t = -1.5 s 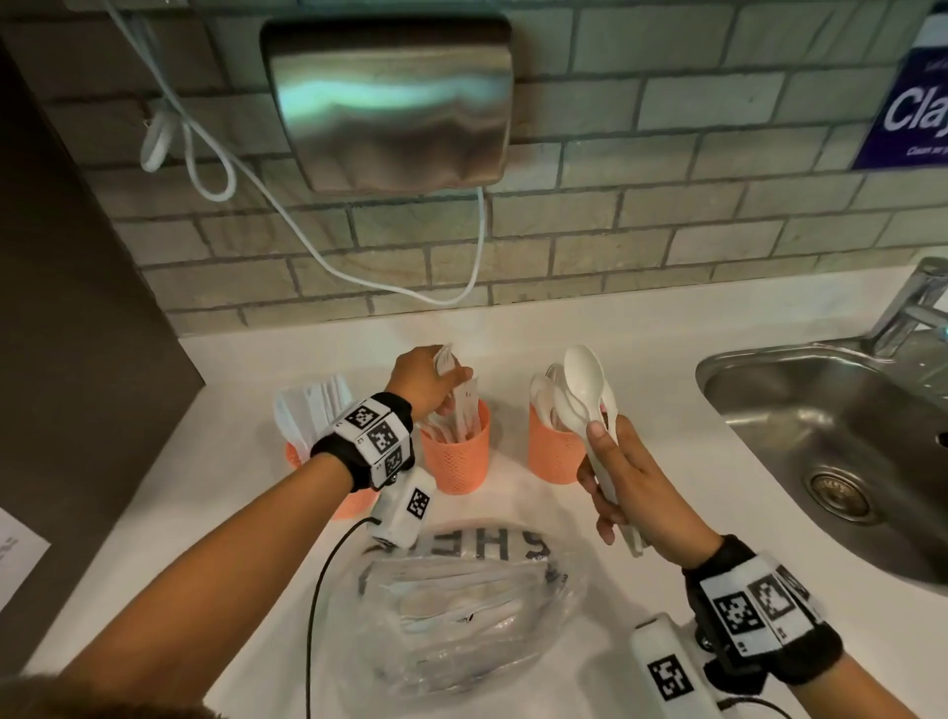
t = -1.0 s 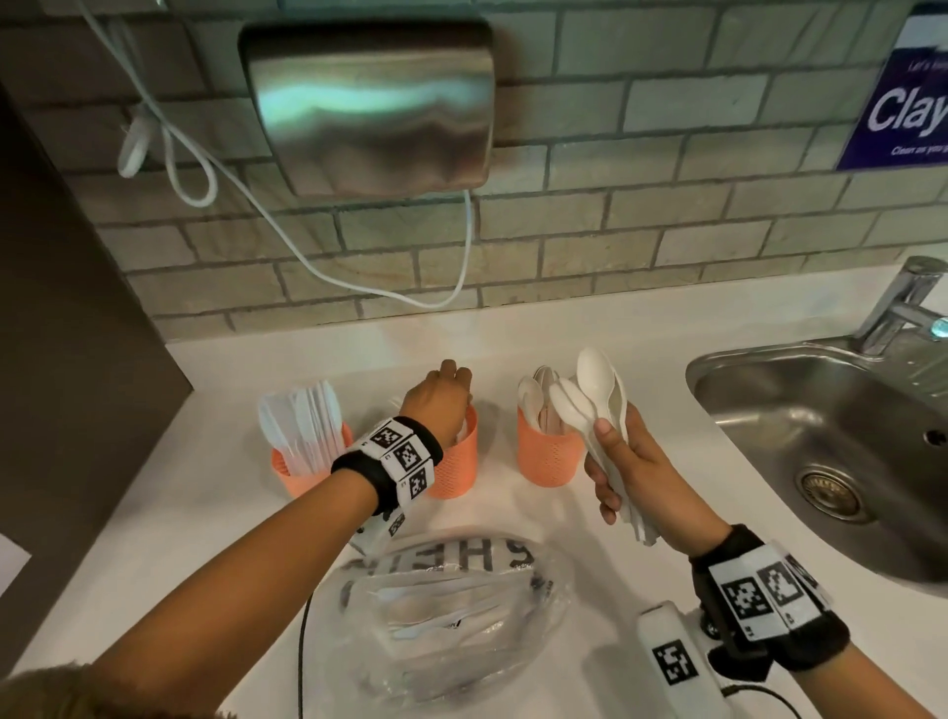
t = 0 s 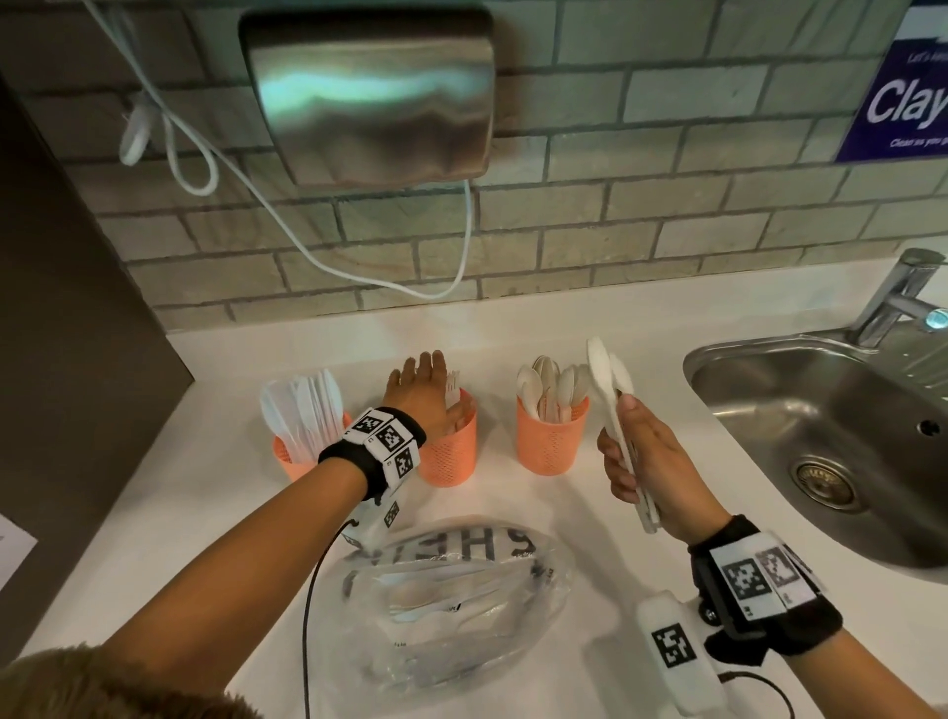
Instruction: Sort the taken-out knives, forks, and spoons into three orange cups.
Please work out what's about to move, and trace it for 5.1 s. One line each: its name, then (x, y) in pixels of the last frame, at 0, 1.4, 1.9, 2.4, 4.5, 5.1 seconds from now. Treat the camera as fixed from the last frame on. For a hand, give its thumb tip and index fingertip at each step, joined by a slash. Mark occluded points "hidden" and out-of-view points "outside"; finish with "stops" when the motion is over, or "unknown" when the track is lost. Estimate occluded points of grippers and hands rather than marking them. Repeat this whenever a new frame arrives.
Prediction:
bunch of white plastic spoons: (619, 420) hidden hidden (545, 384) hidden hidden

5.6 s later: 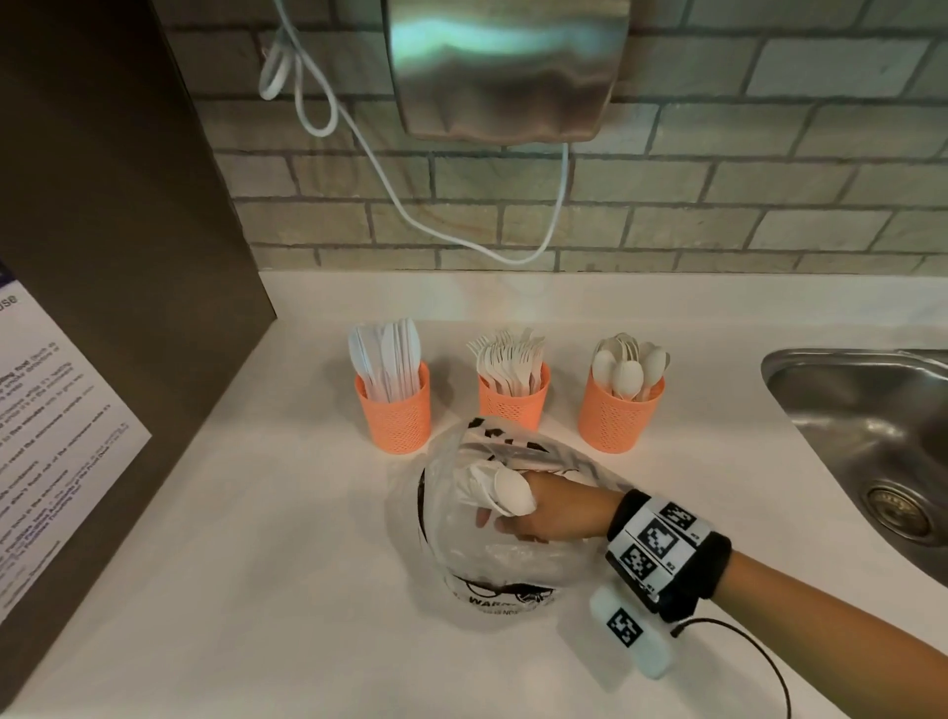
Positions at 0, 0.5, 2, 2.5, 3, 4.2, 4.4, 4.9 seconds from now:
clear plastic bag: (504, 519) (504, 519) (504, 540) (509, 537) (533, 564) stops
bunch of mixed white cutlery: hidden hidden (575, 422) (579, 435) (557, 452) (586, 477) (584, 476) (571, 475)
white plastic knives: hidden hidden (562, 395) (557, 396) (526, 405) (530, 410) (448, 340) (485, 438)

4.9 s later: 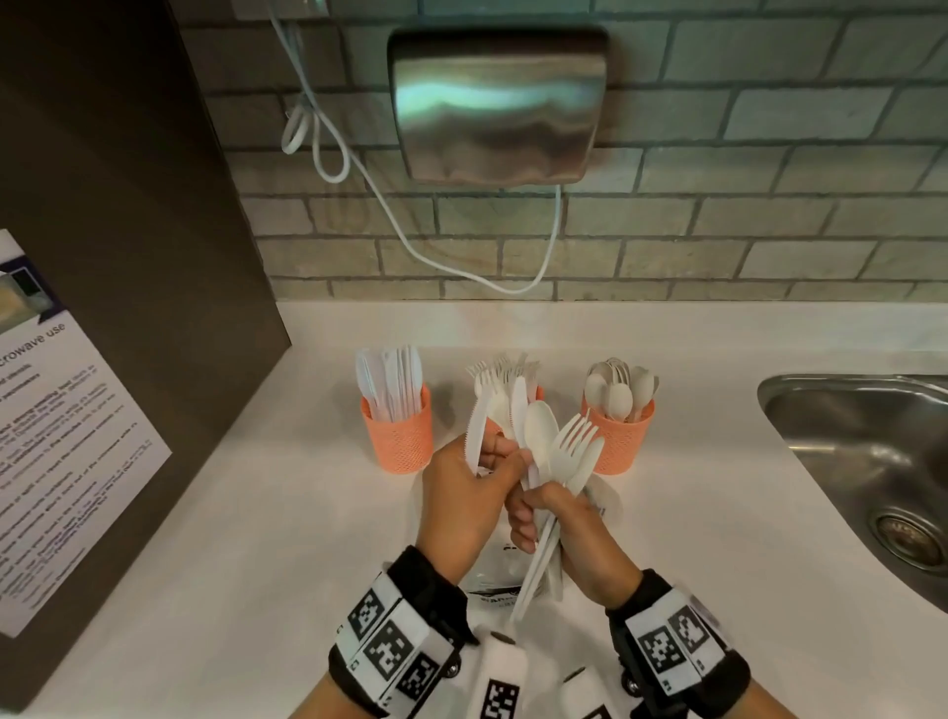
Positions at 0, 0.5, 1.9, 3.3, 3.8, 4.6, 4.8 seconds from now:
bunch of mixed white cutlery: (551, 486) (546, 487) (532, 491) (540, 502) (578, 481) (556, 460) (554, 462)
white plastic knives: (474, 452) (461, 470) (454, 448) (408, 427) (381, 322) (401, 379) (408, 383)
left hand: (523, 446)/(520, 450) (507, 434)/(509, 440) (504, 452)/(509, 454) (405, 368)/(429, 396) (393, 308)/(407, 310) (400, 364)/(399, 337) (404, 369)/(395, 337)
right hand: (525, 497)/(524, 498) (517, 489)/(509, 489) (494, 481)/(499, 461) (508, 481)/(511, 492) (552, 439)/(538, 474) (532, 413)/(522, 451) (527, 418)/(518, 456)

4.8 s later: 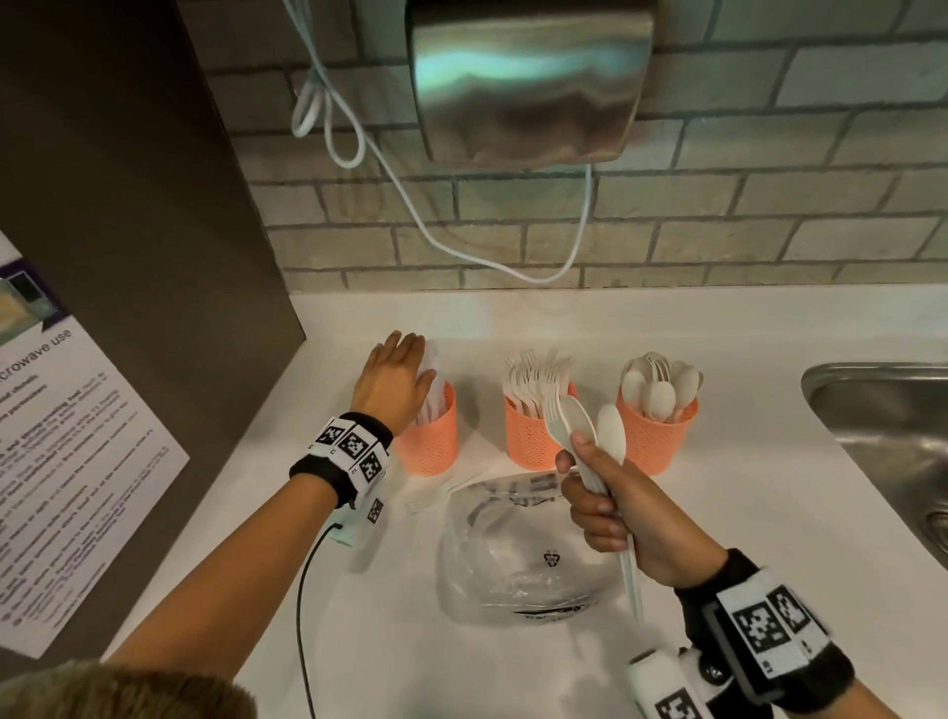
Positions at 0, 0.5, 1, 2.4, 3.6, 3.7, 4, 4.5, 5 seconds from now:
bunch of mixed white cutlery: (604, 477) (608, 475) (606, 472) (588, 483) (742, 490) (763, 493) (762, 489) (774, 450) (712, 416)
white plastic fork: (446, 491) (446, 491) hidden (510, 429) (541, 335) (547, 347) (543, 370) (555, 388) hidden
left hand: (427, 368)/(417, 334) (438, 357)/(433, 332) (453, 490)/(453, 482) (506, 421)/(503, 426) (542, 311)/(531, 295) (547, 325)/(538, 314) (548, 348)/(534, 348) (553, 352)/(541, 338) unknown
right hand: (572, 429)/(562, 470) (579, 425)/(568, 467) (579, 429)/(567, 469) (527, 480)/(527, 453) (709, 424)/(682, 457) (757, 409)/(736, 494) (750, 422)/(698, 447) (750, 391)/(734, 386) unknown

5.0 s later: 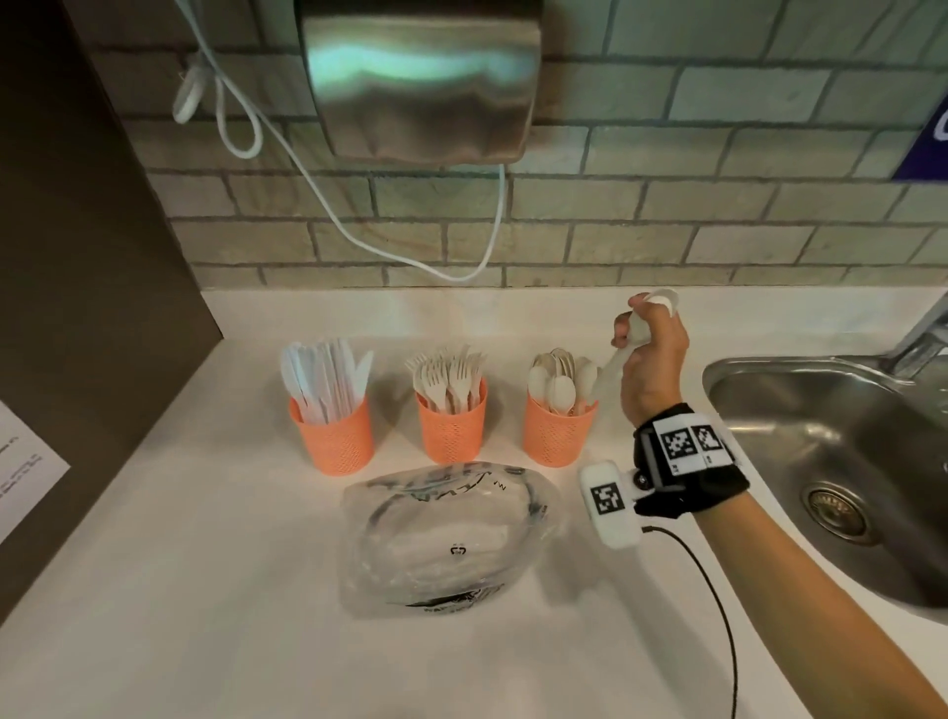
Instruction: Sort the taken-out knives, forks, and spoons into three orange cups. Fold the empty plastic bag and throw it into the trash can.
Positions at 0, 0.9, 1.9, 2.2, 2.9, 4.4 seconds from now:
clear plastic bag: (449, 537) (449, 537) (449, 537) (450, 546) (457, 579) (515, 625)
bunch of mixed white cutlery: (603, 407) (567, 379) hidden hidden hidden hidden

